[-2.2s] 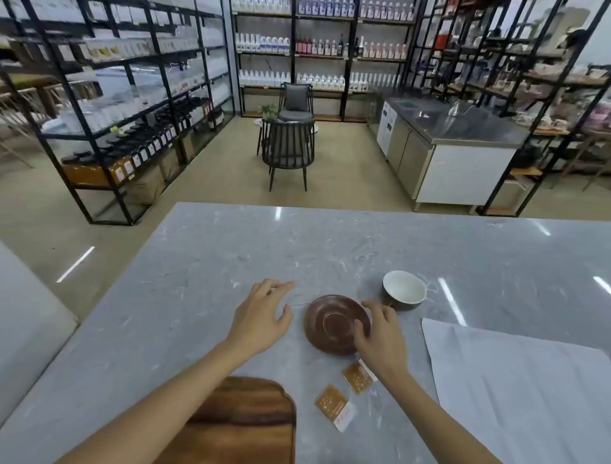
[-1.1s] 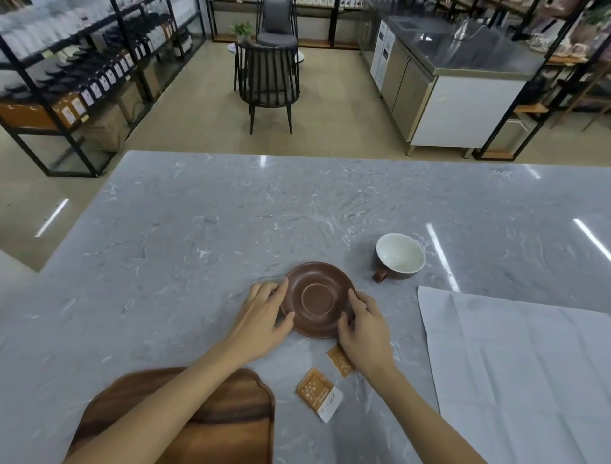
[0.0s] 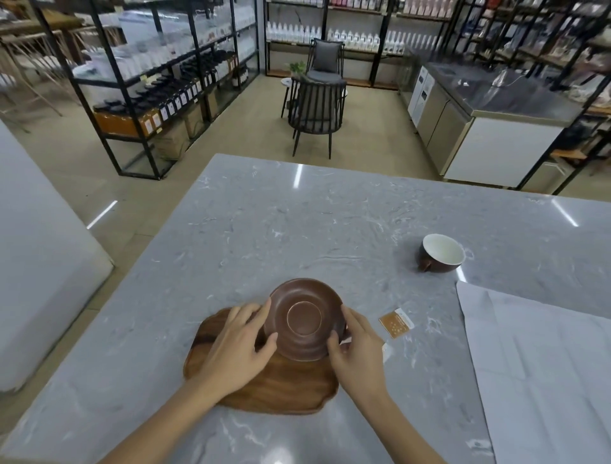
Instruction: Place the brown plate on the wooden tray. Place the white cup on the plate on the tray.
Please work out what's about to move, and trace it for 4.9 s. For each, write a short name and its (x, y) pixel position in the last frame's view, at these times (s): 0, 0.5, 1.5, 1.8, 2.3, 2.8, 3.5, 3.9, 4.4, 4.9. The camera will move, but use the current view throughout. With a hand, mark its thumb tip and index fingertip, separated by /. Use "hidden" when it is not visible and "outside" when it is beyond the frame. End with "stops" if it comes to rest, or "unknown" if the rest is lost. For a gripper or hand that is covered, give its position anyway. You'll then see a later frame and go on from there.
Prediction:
brown round plate: (305, 319) (280, 349) (276, 354) stops
left hand: (276, 331)/(268, 292) (248, 362)/(238, 326) (245, 382)/(235, 344) (242, 382)/(232, 346) (242, 380)/(232, 344) (241, 380)/(235, 344) (327, 283)/(332, 271) (388, 252)/(392, 242) (424, 247)/(429, 227) (427, 252)/(436, 234)
right hand: (335, 333)/(339, 304) (308, 365)/(315, 340) (293, 393)/(305, 366) (293, 391)/(305, 363) (293, 391)/(304, 363) (292, 391)/(301, 366) (396, 315)/(394, 309) (438, 283)/(430, 281) (427, 257)/(412, 258) (424, 261)/(410, 262)

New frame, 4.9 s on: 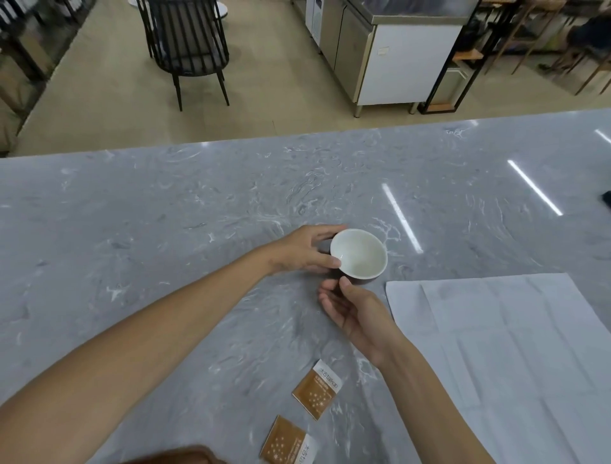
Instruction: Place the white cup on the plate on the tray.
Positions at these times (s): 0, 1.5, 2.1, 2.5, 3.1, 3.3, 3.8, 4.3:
white and brown cup: (358, 255) outside outside outside outside outside outside outside
left hand: (340, 266)/(348, 230) outside/(125, 438) outside outside outside outside outside outside
right hand: (338, 281)/(320, 285) outside outside outside outside outside outside outside

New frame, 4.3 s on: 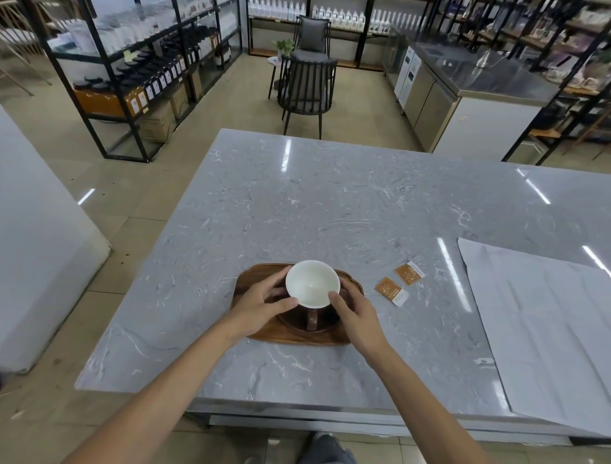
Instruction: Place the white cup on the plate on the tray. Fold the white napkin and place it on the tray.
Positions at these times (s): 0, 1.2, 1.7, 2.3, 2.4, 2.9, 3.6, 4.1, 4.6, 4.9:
white napkin: (544, 325) (544, 325) (544, 325) (532, 317) (526, 321) (520, 321) (537, 325) (529, 331) (481, 328) (477, 336)
left hand: (298, 302)/(295, 266) (428, 340)/(435, 331) (552, 430)/(548, 389) (528, 372)/(529, 382) (517, 363)/(520, 372) (513, 360)/(510, 368) (507, 351)/(533, 347) (507, 285)/(513, 285) (460, 263)/(452, 266) (452, 263)/(444, 264)
right hand: (331, 290)/(332, 275) (451, 341)/(444, 331) (569, 397)/(558, 383) outside outside outside outside outside outside outside

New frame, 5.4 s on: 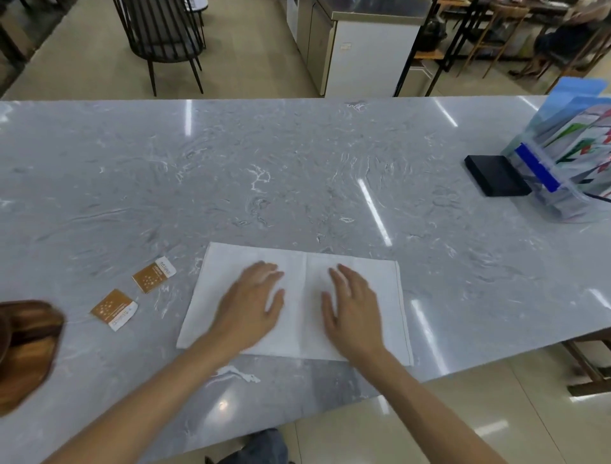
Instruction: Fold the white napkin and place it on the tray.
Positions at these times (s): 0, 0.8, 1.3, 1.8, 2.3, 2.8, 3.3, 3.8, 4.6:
white napkin: (302, 303) (304, 304) (306, 314) (304, 316) (297, 321) (272, 338) (262, 341) (269, 308) (266, 305)
left hand: (278, 290)/(277, 274) (228, 316)/(215, 283) (262, 314)/(247, 282) (261, 275)/(270, 251) (305, 448)/(318, 410) (229, 427)/(236, 429) (186, 320)/(185, 318) (215, 266)/(216, 268) (211, 256)/(206, 264)
right hand: (328, 294)/(335, 273) (381, 330)/(393, 301) (379, 410)/(394, 365) (336, 429)/(325, 421) (315, 416)/(324, 405) (363, 409)/(365, 403) (340, 308)/(348, 291) (312, 254)/(316, 246) (310, 252)/(315, 252)

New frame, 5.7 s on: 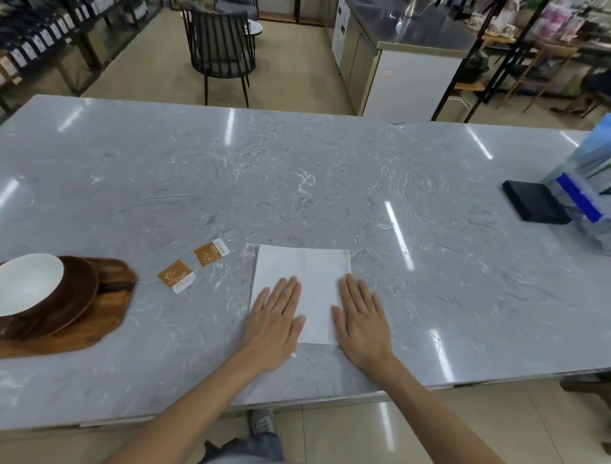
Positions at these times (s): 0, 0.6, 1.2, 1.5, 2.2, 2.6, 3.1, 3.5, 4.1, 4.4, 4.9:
white napkin: (305, 293) (310, 304) (314, 322) (315, 323) (329, 380) (301, 352) (292, 314) (295, 338) (298, 338) (294, 334) (298, 338)
left hand: (301, 315)/(296, 281) (346, 394)/(346, 354) (335, 408)/(337, 382) (343, 400)/(345, 380) (293, 369)/(298, 370) (242, 279)/(253, 278) (255, 281)/(260, 275) (243, 356)/(254, 349) (286, 326)/(286, 300) (274, 325)/(270, 290) (282, 319)/(287, 287)
right hand: (339, 308)/(346, 279) (355, 388)/(353, 356) (346, 403)/(344, 395) (350, 406)/(346, 384) (370, 376)/(367, 372) (372, 298)/(367, 297) (337, 279)/(335, 274) (349, 344)/(345, 337) (315, 317)/(316, 292) (314, 334)/(326, 299) (325, 350)/(336, 316)

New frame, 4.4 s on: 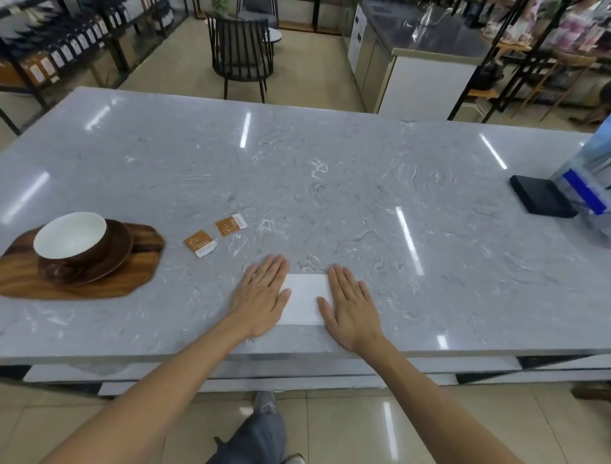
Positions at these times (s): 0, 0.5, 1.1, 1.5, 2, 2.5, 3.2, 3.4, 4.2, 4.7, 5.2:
white napkin: (305, 298) (308, 302) (313, 314) (316, 316) (300, 269) (301, 270) (298, 276) (304, 276) (302, 281) (302, 284) (298, 291)
left hand: (286, 288)/(283, 259) (294, 283)/(299, 257) (293, 268)/(288, 249) (287, 293)/(280, 270) (280, 241)/(276, 235) (278, 257)/(286, 244) (278, 296)/(283, 287) (295, 272)/(298, 273) (283, 281)/(284, 255) (279, 281)/(288, 270) (271, 298)/(290, 283)
right hand: (323, 298)/(334, 269) (332, 312)/(343, 284) (337, 341)/(344, 321) (311, 274)/(322, 251) (305, 232)/(312, 230) (320, 248)/(317, 243) (318, 298)/(314, 289) (317, 268)/(313, 264) (313, 278)/(310, 247) (320, 279)/(318, 270) (330, 305)/(308, 281)

